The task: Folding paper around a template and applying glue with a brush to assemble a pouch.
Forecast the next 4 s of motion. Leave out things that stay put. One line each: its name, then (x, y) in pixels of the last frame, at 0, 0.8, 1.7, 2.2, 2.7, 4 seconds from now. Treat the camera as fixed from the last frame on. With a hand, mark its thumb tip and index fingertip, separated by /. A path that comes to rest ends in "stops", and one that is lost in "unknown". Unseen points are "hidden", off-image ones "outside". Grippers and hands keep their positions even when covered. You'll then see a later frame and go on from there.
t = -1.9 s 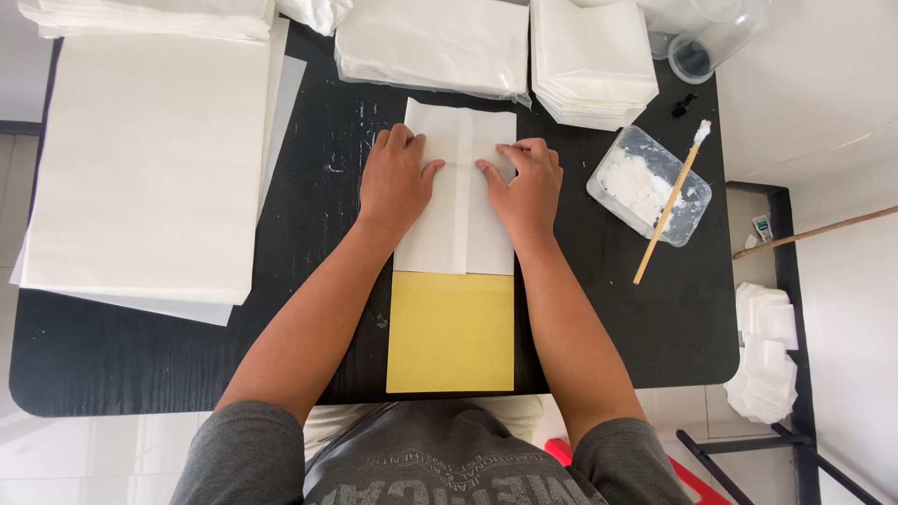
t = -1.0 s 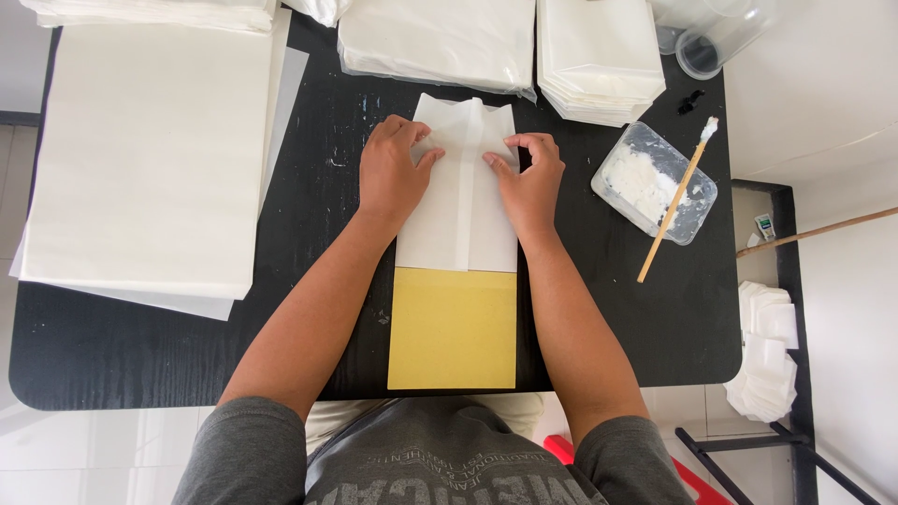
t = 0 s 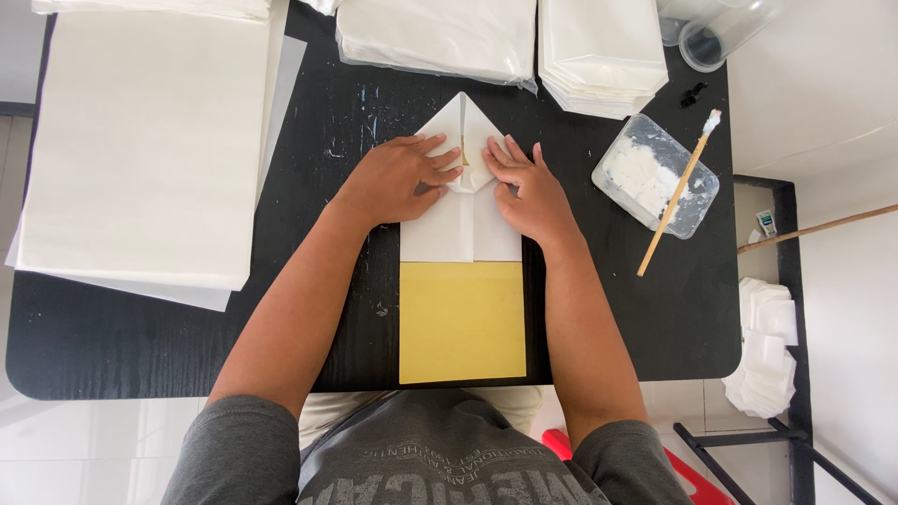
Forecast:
left hand: (441, 187)/(461, 173) (460, 202)/(460, 189) (484, 196)/(490, 166) (480, 220)/(469, 176) (480, 188)/(477, 187) (462, 232)/(466, 201)
right hand: (503, 184)/(480, 155) (505, 189)/(480, 154) (504, 188)/(479, 153) (507, 186)/(483, 152) (505, 186)/(482, 153) (459, 180)/(475, 138)

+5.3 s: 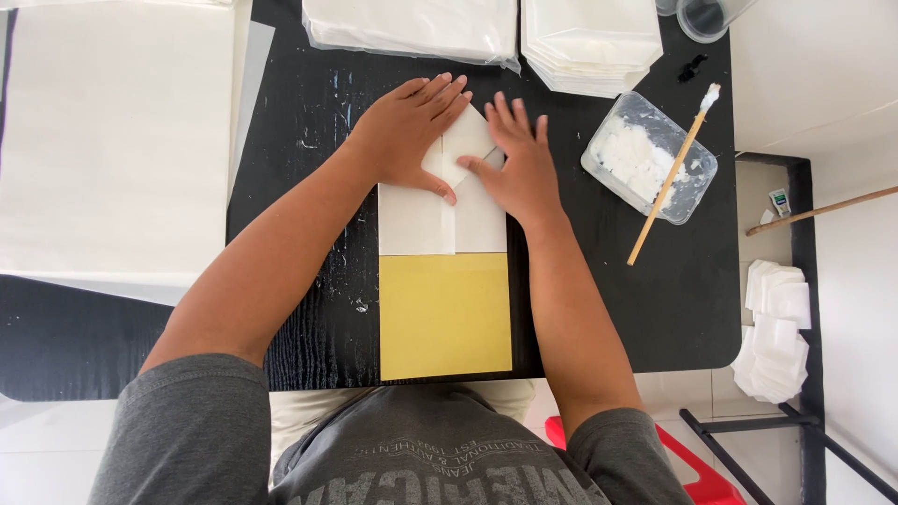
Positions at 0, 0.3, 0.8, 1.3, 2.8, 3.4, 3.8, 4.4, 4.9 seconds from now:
left hand: (453, 204)/(468, 95) (454, 206)/(468, 94) (456, 206)/(468, 95) (462, 204)/(471, 99) (449, 122)/(439, 73) (441, 158)/(434, 94) (416, 181)/(434, 140) (417, 175)/(432, 141) (419, 178)/(435, 159)
right hand: (459, 157)/(486, 105) (447, 169)/(484, 104) (446, 167)/(486, 104) (441, 172)/(479, 114) (463, 163)/(472, 118) (461, 165)/(473, 126) (449, 205)/(439, 181) (451, 195)/(443, 190) (447, 195)/(440, 181)

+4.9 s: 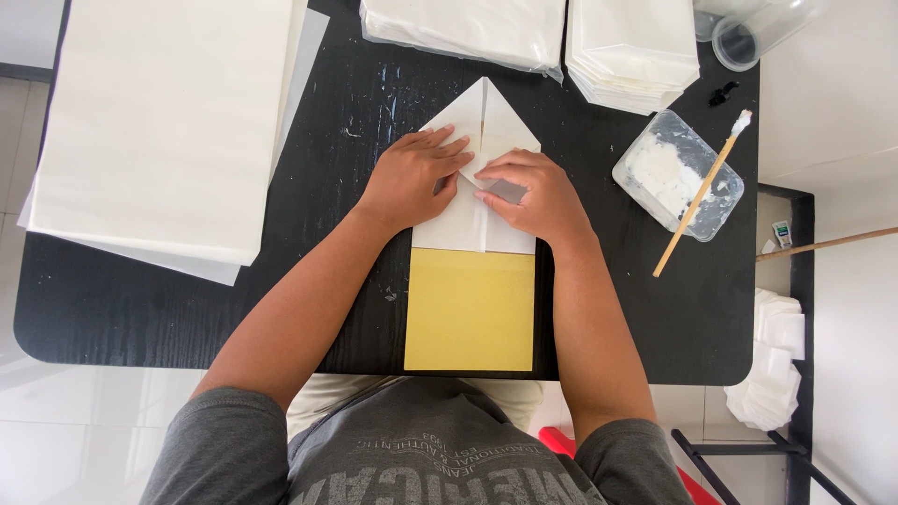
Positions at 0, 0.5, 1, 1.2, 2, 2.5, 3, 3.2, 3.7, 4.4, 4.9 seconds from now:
white paper pouch wrapped around a yellow template: (474, 229) (473, 228) (468, 248) (467, 248) (464, 250) (464, 250) (465, 244) (463, 237) (478, 217) (475, 207) (474, 203)
left hand: (455, 174)/(472, 158) (460, 178)/(474, 158) (467, 177)/(466, 175) (469, 171)/(470, 162) (472, 179)/(473, 176) (475, 181)/(475, 174) (475, 167)/(444, 83) (464, 155)/(430, 77) (502, 133)/(486, 84) (476, 116)/(458, 83) (472, 116)/(461, 81)
right hand: (483, 193)/(477, 179) (480, 186)/(476, 186) (487, 164)/(486, 169) (485, 153)/(486, 157) (502, 155)/(535, 147) (504, 145)/(527, 151) (492, 152)/(534, 137) (501, 146)/(527, 122) (531, 131)/(567, 91) (481, 109)/(518, 99) (513, 126)/(551, 62)

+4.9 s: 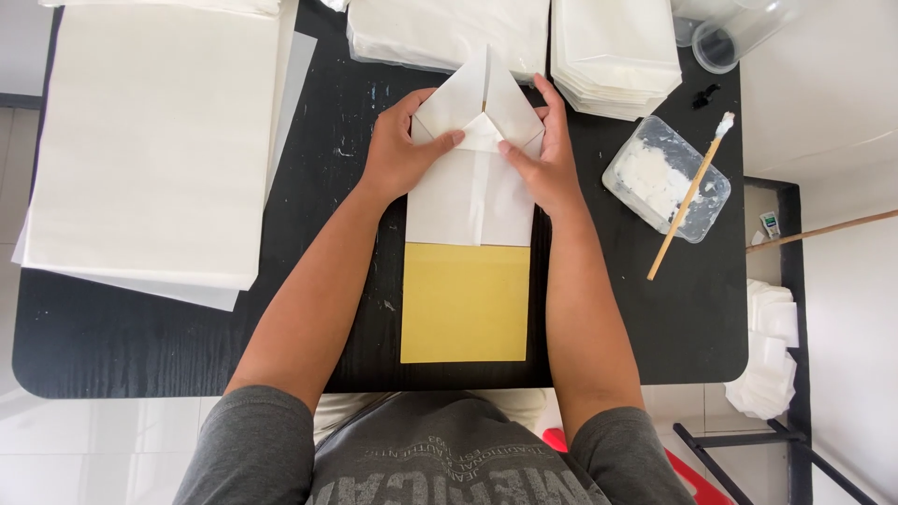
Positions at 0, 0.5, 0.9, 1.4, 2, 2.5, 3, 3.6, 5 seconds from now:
white paper pouch wrapped around a yellow template: (469, 217) (475, 234) (478, 249) (472, 262) (472, 263) (474, 261) (469, 264) stops
left hand: (462, 133)/(450, 98) (475, 153)/(451, 137) (474, 142)/(469, 124) (486, 129)/(478, 131) (487, 132)/(478, 121) (442, 131)/(439, 146) (457, 148)/(458, 130) (463, 154)/(479, 145) (427, 133)/(440, 137)
right hand: (503, 141)/(537, 77) (492, 134)/(530, 146) (474, 149)/(522, 155) (457, 165)/(499, 166) (458, 166)/(501, 165) (457, 163)/(498, 163) (453, 162)/(480, 156) (457, 159)/(480, 156) (460, 150)/(481, 161)

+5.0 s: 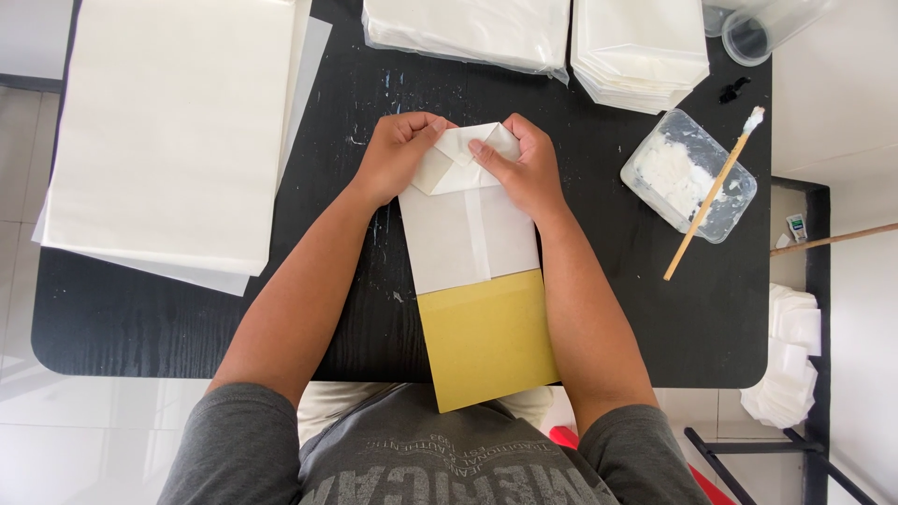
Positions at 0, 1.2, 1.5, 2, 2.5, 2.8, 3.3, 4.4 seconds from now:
white paper pouch wrapped around a yellow template: (476, 261) (474, 263) (472, 264) (484, 238) stops
long wooden glue brush: (713, 194) (713, 194) (713, 194) (713, 194) (713, 194) (715, 195) (757, 195) (857, 180)
left hand: (440, 123)/(453, 127) (461, 156)/(451, 153) (463, 157)/(454, 149) (473, 179)/(462, 144) (458, 166)/(463, 157) stops
right hand: (473, 141)/(495, 152) (477, 135)/(493, 153) (467, 140)/(491, 156) (558, 109)/(547, 119) (682, 162)/(693, 157) (697, 225)/(697, 207) (753, 246)/(735, 208) (789, 169)/(777, 161)

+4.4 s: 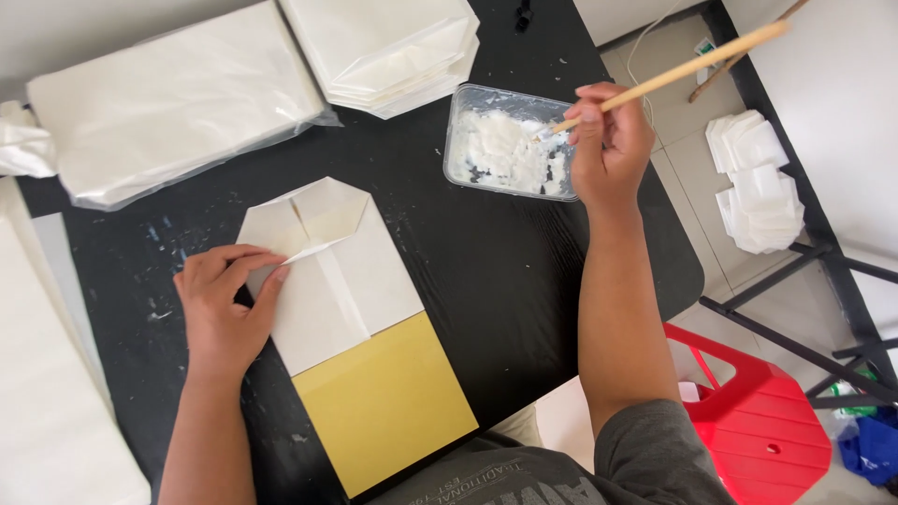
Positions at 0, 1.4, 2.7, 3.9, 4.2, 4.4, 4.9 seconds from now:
long wooden glue brush: (665, 79) (689, 76) (706, 82) (355, 167) (330, 184) stops
left hand: (282, 268)/(281, 262) (285, 262)/(280, 258) (286, 260)/(283, 256) (369, 304)/(332, 265) (375, 304)/(338, 269) (376, 303)/(340, 270) (381, 305)/(346, 273)
right hand: (591, 105)/(579, 97) (596, 115)/(578, 116) (643, 94)/(626, 88) (309, 186)/(315, 159) (290, 213)/(300, 193) stops

